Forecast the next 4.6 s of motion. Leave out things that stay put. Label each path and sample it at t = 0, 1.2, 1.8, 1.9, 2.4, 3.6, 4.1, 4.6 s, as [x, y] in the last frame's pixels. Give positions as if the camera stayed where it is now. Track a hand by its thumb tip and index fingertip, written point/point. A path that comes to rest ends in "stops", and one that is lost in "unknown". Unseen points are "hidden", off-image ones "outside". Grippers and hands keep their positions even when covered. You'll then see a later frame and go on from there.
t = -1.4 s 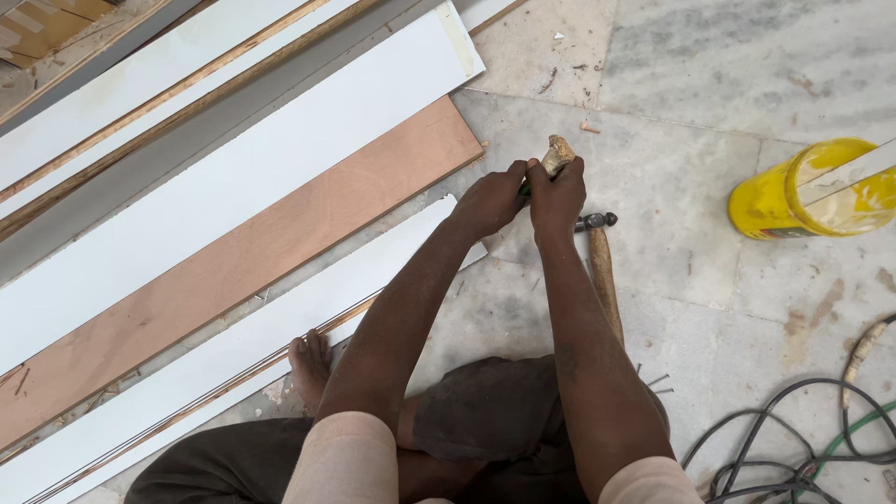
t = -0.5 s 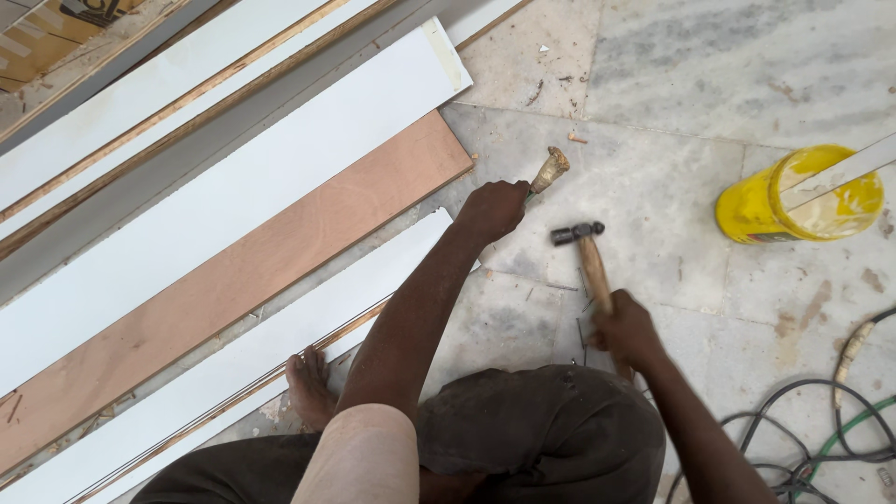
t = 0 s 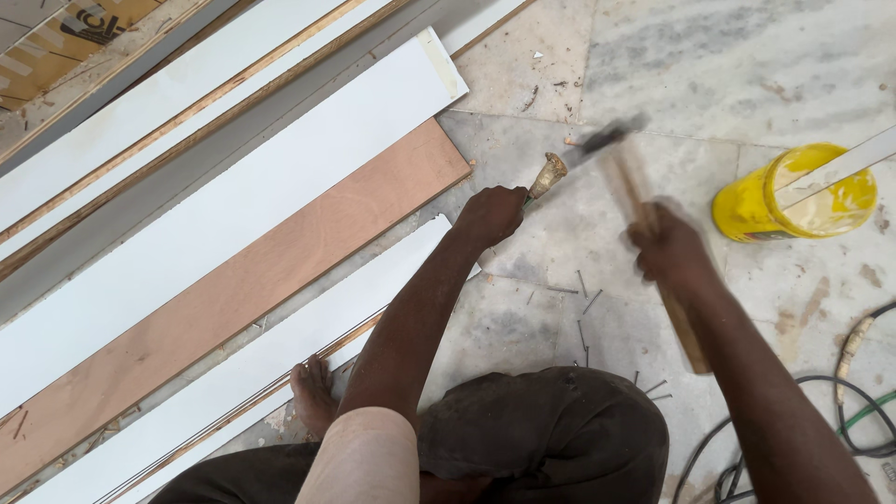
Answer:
chisel with worn wooden handle: [539, 185] [516, 192] [522, 190] [526, 190] [525, 197] [494, 211] [441, 202] [529, 260]
ball-peen hammer with wooden handle: [643, 217] [638, 253] [714, 226] [685, 258] [644, 274] [699, 266] [696, 279] [643, 298]
left hand: [515, 210]/[515, 205] [505, 219]/[505, 201] [506, 221]/[506, 208] [512, 219]/[513, 205] [507, 222]/[507, 211] [493, 234]/[500, 220] [466, 197]/[462, 208] [552, 280]/[554, 262]
right hand: [633, 225]/[642, 215] [610, 242]/[623, 214] [652, 213]/[658, 204] [615, 235]/[626, 221] [607, 256]/[611, 244] [654, 229]/[653, 232] [662, 259]/[661, 266] [627, 289]/[628, 294]

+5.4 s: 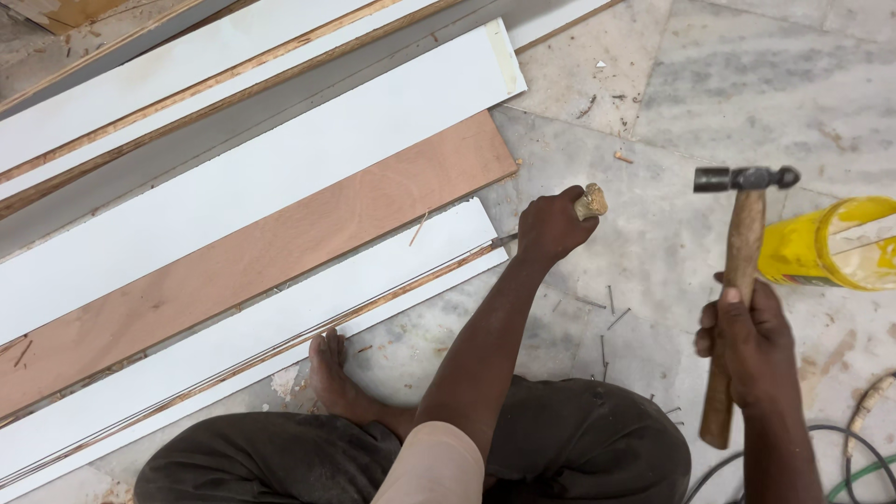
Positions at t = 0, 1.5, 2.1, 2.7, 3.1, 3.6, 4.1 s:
chisel with worn wooden handle: [563, 216] [555, 214] [553, 216] [552, 227] [543, 223] [540, 222] [537, 219]
ball-peen hammer with wooden handle: [738, 277] [698, 251] [671, 273] [658, 281] [655, 282] [701, 246] [650, 277]
left hand: [595, 219]/[583, 198] [579, 219]/[563, 206] [576, 223]/[560, 210] [572, 233]/[560, 222] [563, 228]/[551, 215] [562, 228]/[546, 214] [558, 227]/[543, 213]
right hand: [730, 293]/[718, 284] [686, 266]/[683, 273] [654, 280]/[663, 294] [657, 279]/[659, 290] [639, 289]/[647, 300] [679, 254]/[680, 265] [627, 284]/[642, 298]

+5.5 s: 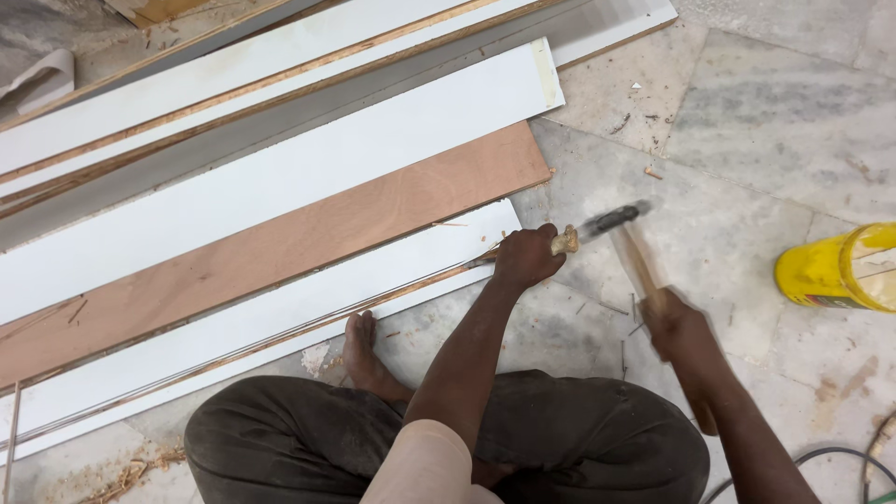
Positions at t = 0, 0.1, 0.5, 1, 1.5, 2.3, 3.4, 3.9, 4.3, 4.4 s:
chisel with worn wooden handle: [543, 246] [541, 250] [540, 247] [538, 250] [524, 264] [374, 251] [382, 284] [392, 266] [414, 259] [416, 259]
ball-peen hammer with wooden handle: [655, 297] [656, 297] [668, 291] [699, 281] [660, 331] [611, 376] stops
left hand: [560, 257]/[550, 241] [559, 257]/[549, 242] [557, 255]/[545, 241] [551, 258]/[541, 244] [542, 280]/[543, 260] [402, 262]/[405, 242] [417, 278]/[405, 268] [422, 267]/[430, 267] [441, 273]/[446, 271] [444, 272]/[451, 265]
right hand: [640, 305]/[642, 316] [644, 310]/[652, 324] [652, 303]/[655, 308] [673, 290]/[674, 288] [642, 327]/[644, 338] [638, 404]/[649, 399] [502, 322]/[485, 312] [558, 277]/[569, 259] [559, 283]/[574, 268] [557, 285]/[572, 270]

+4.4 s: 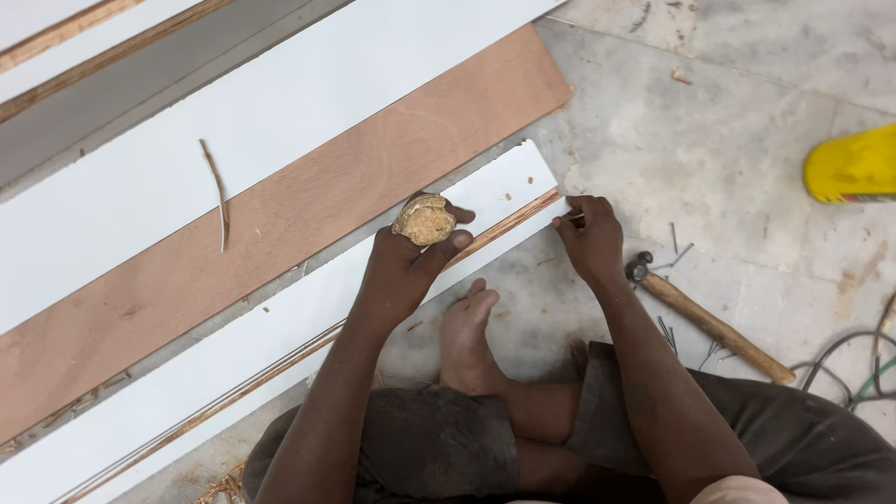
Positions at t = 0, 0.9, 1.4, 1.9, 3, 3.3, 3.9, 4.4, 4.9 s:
chisel with worn wooden handle: [423, 224] [598, 131] [593, 113] [620, 115] [615, 110] [611, 112] [607, 118] [601, 119] [590, 138]
ball-peen hammer with wooden handle: [703, 319] [745, 293] [817, 264] outside outside outside outside outside outside
left hand: [468, 235]/[467, 223] [641, 140]/[612, 144] [630, 126]/[602, 123] [641, 133]/[621, 117] [634, 128]/[607, 124] [631, 124]/[606, 114] [621, 136]/[599, 127] [610, 144]/[598, 130] [594, 160]/[583, 136]
right hand: [557, 221]/[570, 202] [662, 289]/[657, 268] [687, 231]/[690, 228] [730, 185]/[736, 199] [732, 156]/[739, 163] [734, 155]/[748, 171] [757, 163]/[758, 159] [821, 155]/[804, 178] [758, 200]/[763, 223]

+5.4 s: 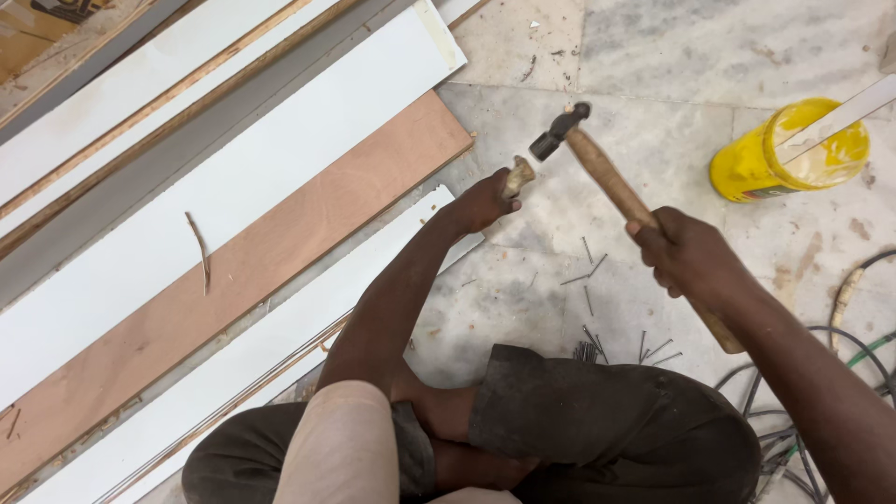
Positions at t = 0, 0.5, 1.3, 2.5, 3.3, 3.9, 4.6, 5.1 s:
chisel with worn wooden handle: [512, 183] [509, 170] [532, 164] [531, 159] [525, 167] [507, 183] [511, 175] [499, 176]
ball-peen hammer with wooden handle: [634, 213] [690, 193] [674, 200] [672, 171] [630, 205] [611, 232] [656, 199] [646, 189]
left hand: [521, 205]/[515, 183] [522, 192]/[522, 167] [536, 190]/[543, 162] [528, 186]/[536, 175] [522, 190]/[527, 177] [506, 204]/[508, 189] [518, 198]/[512, 193] [505, 200]/[508, 181]
right hand: [630, 227]/[646, 250] [681, 205]/[684, 231] [660, 226]/[659, 239] [654, 191]/[669, 217] [624, 218]/[639, 235] [606, 243]/[621, 254] [644, 221]/[651, 237] [630, 219]/[638, 234]

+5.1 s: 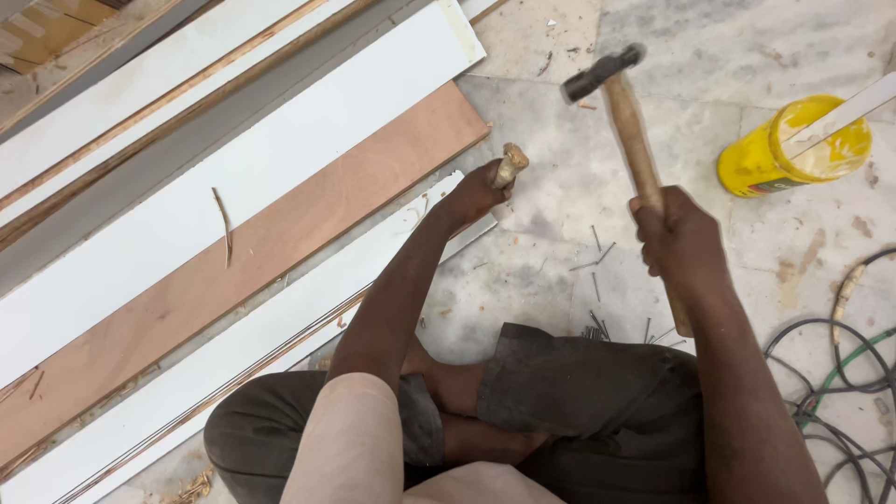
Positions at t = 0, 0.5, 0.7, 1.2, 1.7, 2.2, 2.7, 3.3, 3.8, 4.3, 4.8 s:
chisel with worn wooden handle: [505, 172] [497, 161] [501, 156] [500, 166] [502, 160] [482, 186] [496, 154] [505, 148] [482, 162] [475, 161] [466, 164]
ball-peen hammer with wooden handle: [645, 179] [662, 178] [599, 204] [612, 195] [604, 212] [574, 228] [634, 184] [628, 177] [642, 161] [604, 194] [599, 203]
left hand: [511, 195]/[514, 177] [507, 186]/[503, 176] [510, 181]/[507, 171] [507, 191]/[504, 179] [506, 187]/[508, 172] [484, 207]/[483, 192] [507, 176]/[502, 169] [516, 172]/[508, 164] [488, 189]/[487, 182] [474, 189]/[467, 172] [470, 195]/[460, 183]
right hand: [630, 207]/[638, 223] [641, 205]/[650, 221] [595, 225]/[607, 240] [598, 216]/[608, 232] [583, 228]/[600, 236] [568, 246]/[585, 251] [623, 205]/[644, 215] [613, 193]/[625, 212] [620, 185]/[629, 201] [588, 214]/[600, 231] [586, 222]/[602, 239]

